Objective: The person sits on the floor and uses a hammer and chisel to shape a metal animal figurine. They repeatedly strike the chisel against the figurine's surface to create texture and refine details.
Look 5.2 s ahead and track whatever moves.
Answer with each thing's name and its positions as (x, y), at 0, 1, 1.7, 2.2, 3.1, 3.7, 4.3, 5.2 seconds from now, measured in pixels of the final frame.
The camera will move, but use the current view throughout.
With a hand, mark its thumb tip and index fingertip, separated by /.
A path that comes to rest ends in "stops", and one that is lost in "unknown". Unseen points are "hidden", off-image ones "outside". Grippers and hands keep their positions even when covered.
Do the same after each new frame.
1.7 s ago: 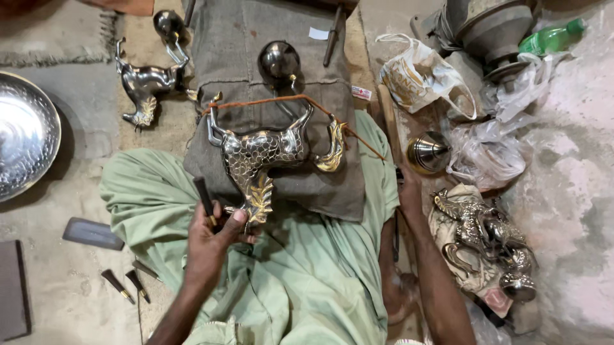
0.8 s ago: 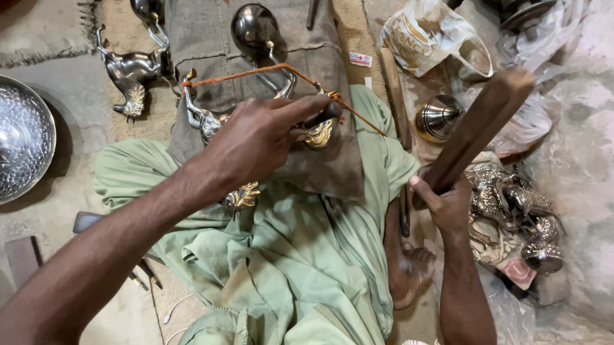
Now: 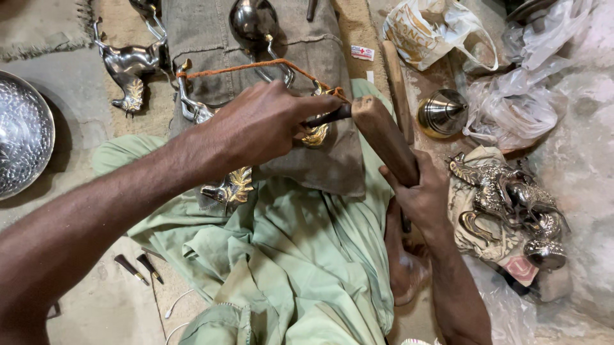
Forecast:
small dark chisel: (328, 117) (330, 115) (329, 120) (278, 124) (281, 118) (286, 136) (329, 137) (334, 157)
wooden bar mallet: (389, 144) (401, 140) (396, 127) (379, 120) (407, 105) (380, 127) (404, 150) (421, 185)
left hand: (294, 131)/(344, 100) (299, 127)/(346, 102) (288, 132)/(336, 106) (273, 134)/(280, 106) (271, 134)/(283, 104) (289, 150)/(299, 112) (271, 138)/(334, 122) (289, 135)/(339, 139)
right hand: (384, 170)/(409, 155) (386, 159)/(412, 144) (398, 142)/(421, 125) (426, 112)/(438, 97) (429, 120)/(462, 116) (428, 133)/(439, 125) (408, 145)/(413, 147) (407, 137)/(417, 133)

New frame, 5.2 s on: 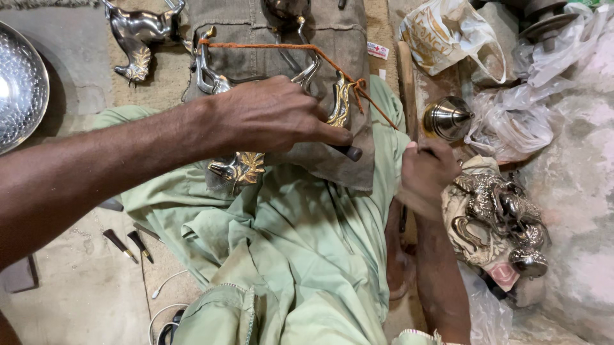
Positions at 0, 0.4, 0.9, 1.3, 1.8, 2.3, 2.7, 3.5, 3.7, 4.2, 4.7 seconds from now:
small dark chisel: (345, 149) (334, 112) (341, 121) (297, 117) (293, 120) (290, 122) (288, 124) (335, 139) (336, 145) (343, 151) (337, 118)
wooden bar mallet: (422, 187) (424, 133) (429, 130) (394, 108) (361, 102) (367, 120) (402, 145) (406, 150) (417, 167) (408, 164) (428, 139)
left hand: (303, 123)/(352, 133) (303, 116)/(351, 97) (288, 122)/(350, 109) (288, 125)/(310, 93) (276, 136)/(277, 121) (281, 136)/(284, 104) (276, 136)/(290, 108) (290, 130)/(337, 123) (298, 131)/(344, 130) (305, 132)/(341, 136) (316, 137)/(354, 114)
right hand: (414, 138)/(424, 135) (412, 145)/(425, 134) (428, 132)/(437, 123) (438, 108)/(452, 96) (435, 103)/(456, 56) (437, 89)/(457, 80) (443, 110)/(453, 100) (424, 139)/(433, 138) (414, 148)/(430, 146) (407, 150)/(431, 140) (423, 142)/(435, 136)

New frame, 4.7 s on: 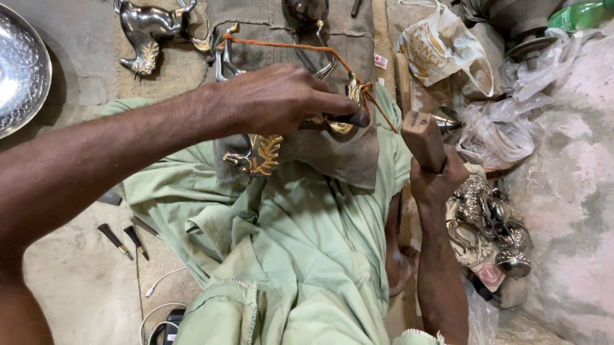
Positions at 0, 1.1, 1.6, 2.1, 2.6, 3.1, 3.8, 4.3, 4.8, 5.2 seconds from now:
small dark chisel: (347, 118) (324, 104) (307, 97) (288, 89) (326, 109) (344, 118) (341, 137) (342, 125) (341, 116) (312, 91)
wooden bar mallet: (425, 144) (403, 108) (390, 111) (413, 109) (469, 112) (447, 144) (394, 152) (410, 142) (435, 130) (436, 73)
left hand: (326, 135)/(364, 114) (311, 121)/(331, 92) (277, 125)/(294, 103) (295, 110)/(305, 85) (303, 118)/(333, 96) (312, 121)/(349, 109) (302, 121)/(345, 123) (310, 123)/(352, 117) (297, 115)/(349, 107) (292, 108)/(319, 79)
right hand: (420, 147)/(431, 141) (446, 120)/(451, 109) (449, 97)/(459, 95) (459, 106)/(460, 101) (430, 129)/(445, 120) (424, 142)/(431, 139) (403, 132)/(414, 135) (409, 127)/(415, 129) (407, 124)/(417, 125) (430, 108)/(436, 92)

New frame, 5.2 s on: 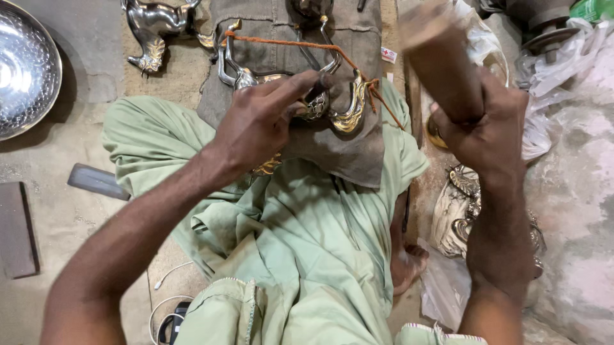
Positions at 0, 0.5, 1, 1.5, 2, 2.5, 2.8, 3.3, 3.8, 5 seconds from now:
small dark chisel: (317, 88) (293, 100) (291, 101) (297, 94) (318, 103) (324, 101) (330, 105) (321, 95) (298, 122) (296, 117)
wooden bar mallet: (446, 69) (385, 79) (384, 99) (394, 102) (398, 120) (401, 127) (397, 123) (390, 116) (387, 125) (384, 127)
left hand: (296, 106)/(323, 76) (288, 112)/(295, 88) (290, 110)/(296, 82) (270, 115)/(298, 79) (289, 111)/(325, 88) (295, 111)/(337, 93) (287, 114)/(336, 96) (298, 112)/(325, 86) (282, 121)/(305, 105) (294, 123)/(321, 100)
right hand: (439, 105)/(445, 88) (451, 103)/(457, 80) (443, 107)/(456, 107) (440, 107)/(447, 103) (424, 127)/(432, 119) (402, 145)/(414, 138) (396, 139)/(409, 139) (396, 143)/(419, 138) (428, 120)/(438, 117) (433, 126)/(440, 121)

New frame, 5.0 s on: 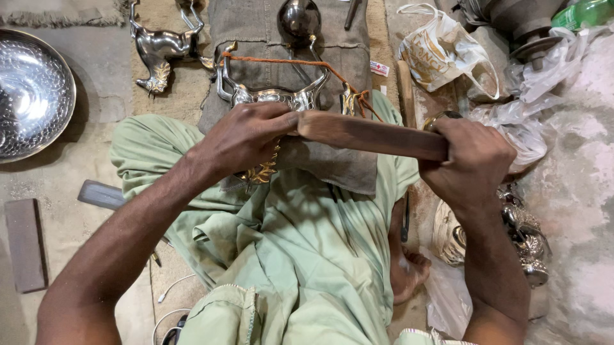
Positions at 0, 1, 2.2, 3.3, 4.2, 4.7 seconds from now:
metal horse figurine with gold mane and engraved scales: (271, 98) (271, 98) (271, 98) (278, 115) (276, 111) (269, 83)
small dark chisel: (293, 129) (113, 155) (192, 112) hidden hidden (309, 135)
wooden bar mallet: (378, 136) (430, 110) (412, 117) hidden hidden hidden
orange cord: (324, 63) (324, 63) (324, 63) (323, 86) (231, 39) (258, 22)
left hand: (291, 135)/(316, 112) (129, 144)/(110, 136) (213, 137)/(200, 106) (279, 191)/(264, 170) (286, 179)/(278, 157) (274, 154)/(274, 129)
right hand: (424, 133)/(431, 128) (405, 137)/(412, 138) (400, 143)/(406, 120) (250, 68)/(242, 38) outside/(211, 3) outside

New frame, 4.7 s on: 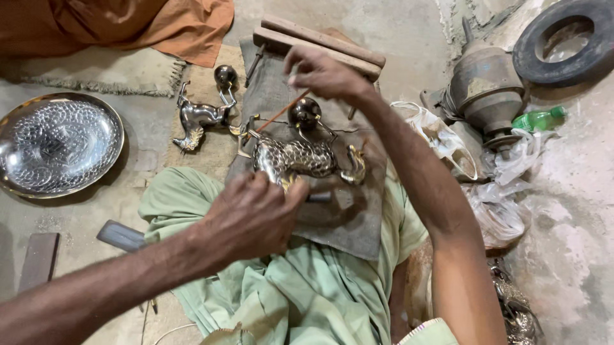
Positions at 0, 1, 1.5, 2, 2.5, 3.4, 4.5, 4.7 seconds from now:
metal horse figurine with gold mane and engraved scales: (293, 159) (297, 171) (304, 174) (307, 174) (304, 182) stops
small dark chisel: (315, 197) (280, 216) (280, 222) (277, 223) (259, 245) (258, 161) (266, 185) (268, 184)
wooden bar mallet: hidden hidden hidden hidden hidden (466, 153) (383, 160) (384, 160)
orange cord: (284, 110) (300, 100) (317, 143) (313, 150) (327, 162) (295, 139) stops
left hand: (284, 211)/(286, 190) (303, 220)/(308, 209) (303, 223)/(312, 232) (300, 224)/(304, 238) (266, 249)/(270, 245) (274, 176)/(263, 152) (283, 174)/(268, 164) (285, 175)/(269, 162)
right hand: (281, 81)/(274, 71) (298, 102)/(299, 100) (366, 171)/(365, 167) (322, 157)/(322, 150) (405, 206)/(407, 203) (435, 203)/(461, 180) (387, 163)/(370, 134) (383, 161)/(371, 132)

